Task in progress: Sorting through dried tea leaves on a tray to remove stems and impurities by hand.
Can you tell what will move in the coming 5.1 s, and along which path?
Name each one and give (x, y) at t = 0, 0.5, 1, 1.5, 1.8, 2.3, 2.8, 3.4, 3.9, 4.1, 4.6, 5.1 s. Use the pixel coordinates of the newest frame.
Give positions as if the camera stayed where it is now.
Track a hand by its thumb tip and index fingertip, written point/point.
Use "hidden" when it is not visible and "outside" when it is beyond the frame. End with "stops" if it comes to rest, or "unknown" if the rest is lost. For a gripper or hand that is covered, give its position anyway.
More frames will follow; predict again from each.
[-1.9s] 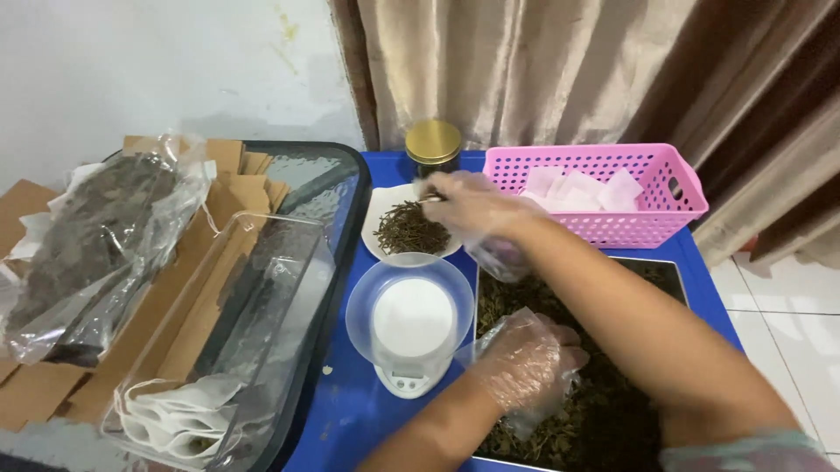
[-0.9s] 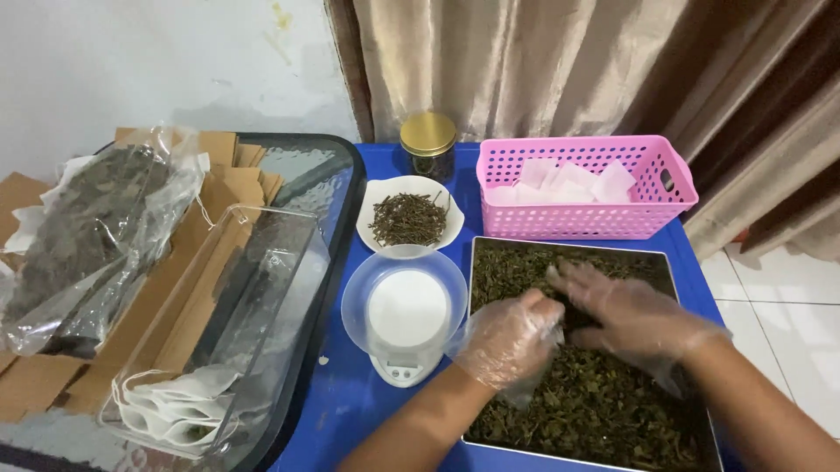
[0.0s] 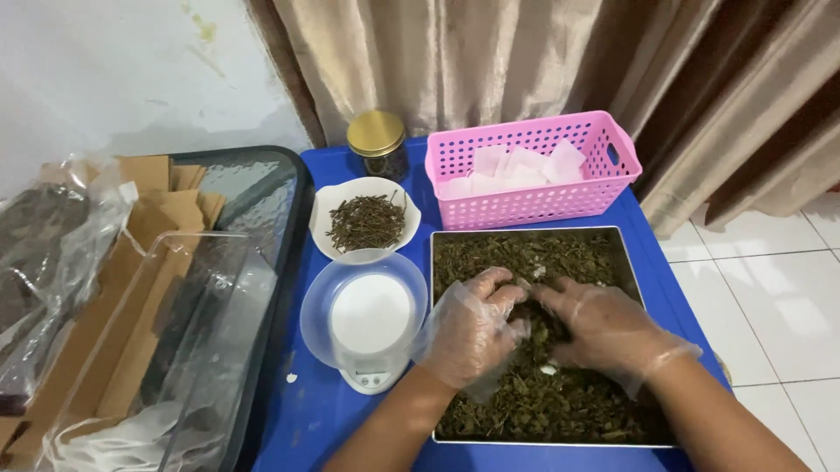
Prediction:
left hand: (523, 325)/(524, 294) (468, 318)/(520, 302) (521, 334)/(525, 340) (499, 315)/(511, 307) (514, 317)/(527, 309) (534, 339)/(530, 312) (527, 360)/(526, 307) (529, 345)/(527, 304) (500, 408)/(526, 304) (528, 306)/(509, 311) (519, 300)/(513, 291) (513, 320)/(504, 332)
right hand: (554, 363)/(533, 291) (565, 280)/(549, 256) (600, 275)/(571, 241) (566, 265)/(549, 257) (553, 290)/(533, 273) (593, 257)/(584, 252) (618, 337)/(622, 318) (576, 265)/(584, 284) (540, 280)/(549, 296) (519, 267)/(521, 278) (491, 281)/(487, 286) (461, 240)/(462, 250)

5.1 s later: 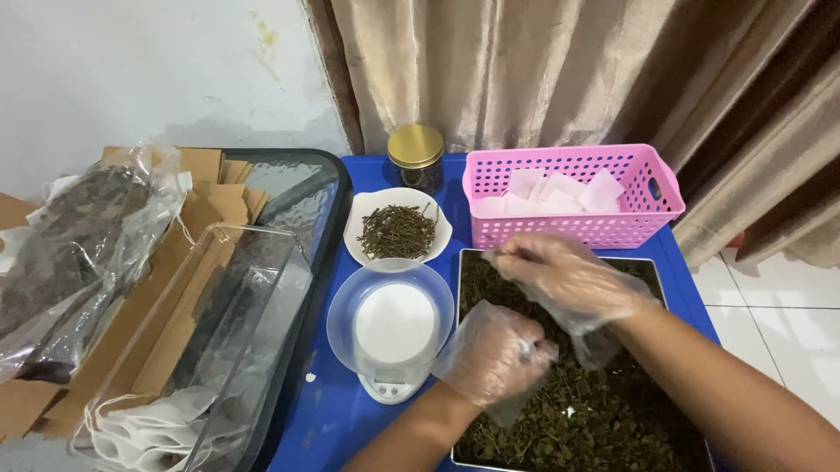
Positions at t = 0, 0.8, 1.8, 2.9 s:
left hand: (543, 346)/(533, 357) (567, 409)/(560, 392) (557, 409)/(538, 402) (530, 355)/(538, 330)
right hand: (501, 261)/(499, 271) (506, 299)/(472, 281) (551, 342)/(521, 314) (593, 329)/(583, 267)

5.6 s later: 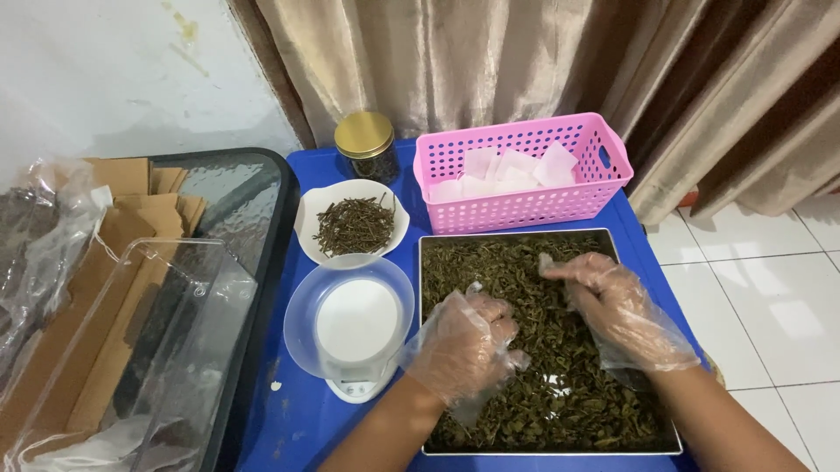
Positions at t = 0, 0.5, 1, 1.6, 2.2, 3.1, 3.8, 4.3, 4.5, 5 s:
left hand: (460, 309)/(478, 306) (529, 336)/(526, 315) (529, 352)/(541, 306) (528, 339)/(526, 311) (484, 291)/(469, 242) (539, 411)/(525, 336) (493, 400)/(491, 358) (494, 312)/(499, 293) (497, 317)/(502, 299) (501, 323)/(501, 306)
right hand: (573, 284)/(548, 271) (552, 291)/(545, 279) (547, 306)/(535, 288) (546, 311)/(536, 291) (545, 298)/(535, 285) (561, 317)/(558, 279) (565, 302)/(545, 273) (581, 291)/(558, 264) (584, 291)/(558, 262) (587, 281)/(579, 251)

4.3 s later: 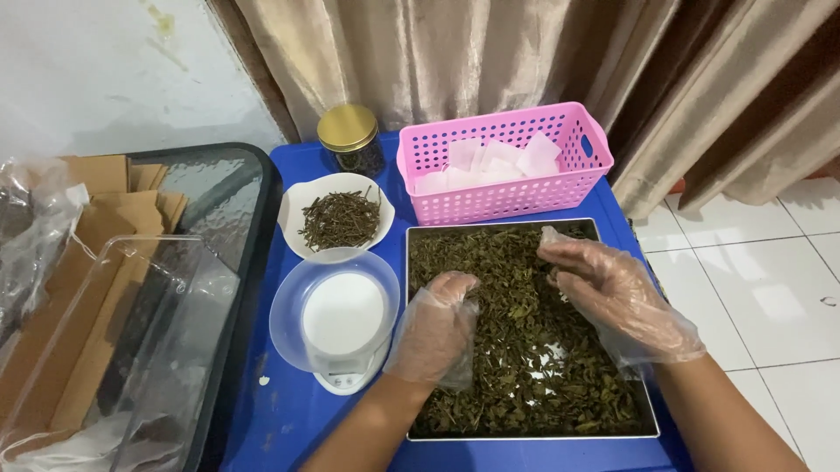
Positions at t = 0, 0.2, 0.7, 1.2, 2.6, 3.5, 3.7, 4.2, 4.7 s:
left hand: (475, 303)/(480, 284) (478, 307)/(483, 290) (483, 313)/(483, 297) (459, 279)/(473, 272) (467, 294)/(478, 283) (487, 298)/(485, 288) (490, 319)/(483, 288) (481, 312)/(490, 286) (488, 299)/(500, 293)
right hand: (556, 280)/(534, 254) (560, 280)/(535, 252) (562, 270)/(555, 241) (512, 374)/(479, 343) (565, 273)/(549, 251) (566, 276)/(552, 263) (545, 310)/(537, 282) (553, 273)/(538, 260) (563, 269)/(551, 261)

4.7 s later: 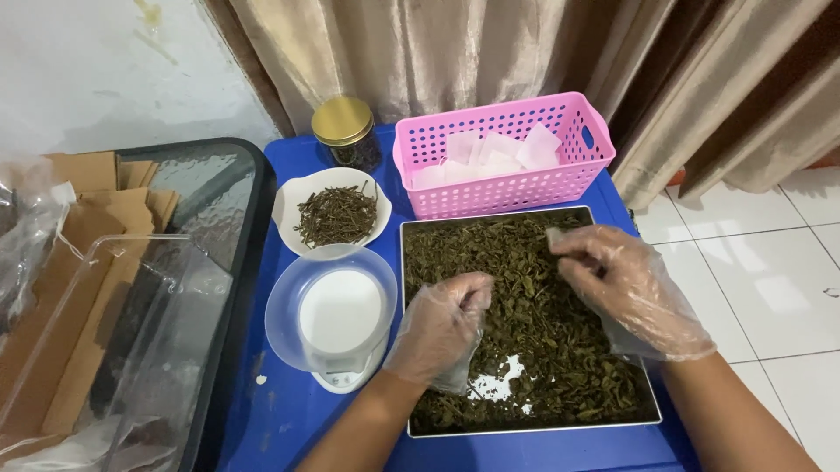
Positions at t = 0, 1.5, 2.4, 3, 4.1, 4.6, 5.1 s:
left hand: (488, 297)/(499, 289) (486, 298)/(485, 284) (477, 306)/(486, 286) (505, 314)/(492, 291) (493, 314)/(505, 279) (503, 320)/(511, 277) (482, 293)/(483, 272)
right hand: (564, 265)/(551, 256) (546, 283)/(532, 284) (525, 293)/(514, 278) (531, 274)/(527, 280) (530, 303)/(511, 292) (512, 330)/(499, 321) (532, 286)/(523, 285)

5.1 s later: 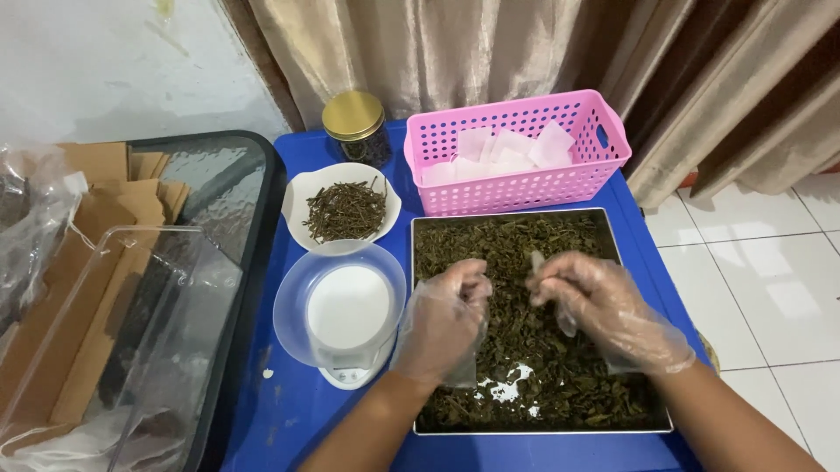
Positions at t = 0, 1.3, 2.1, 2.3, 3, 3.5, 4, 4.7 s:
left hand: (494, 292)/(495, 270) (494, 322)/(488, 303) (492, 325)/(493, 309) (496, 323)/(505, 306) (493, 333)/(513, 273) (475, 306)/(490, 267) (480, 296)/(491, 282) (516, 325)/(508, 306)
right hand: (544, 286)/(535, 284) (578, 270)/(579, 270) (563, 296)/(554, 298) (551, 301)/(545, 309) (546, 284)/(551, 285) (533, 323)/(530, 324) (558, 293)/(557, 296) (548, 292)/(548, 295)

